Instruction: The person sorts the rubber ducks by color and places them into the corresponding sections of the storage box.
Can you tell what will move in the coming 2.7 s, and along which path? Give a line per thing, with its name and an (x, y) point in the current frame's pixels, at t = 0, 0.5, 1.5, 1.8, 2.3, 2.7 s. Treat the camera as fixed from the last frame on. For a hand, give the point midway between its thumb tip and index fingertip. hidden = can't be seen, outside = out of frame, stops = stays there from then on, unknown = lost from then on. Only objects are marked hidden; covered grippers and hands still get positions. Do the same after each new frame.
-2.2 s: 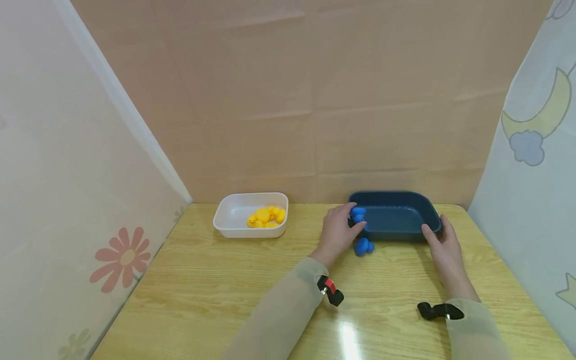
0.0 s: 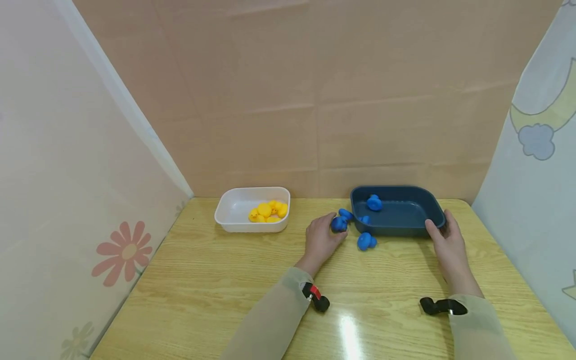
left hand: (347, 225) (347, 224) (346, 224) (345, 223) (350, 213) unknown

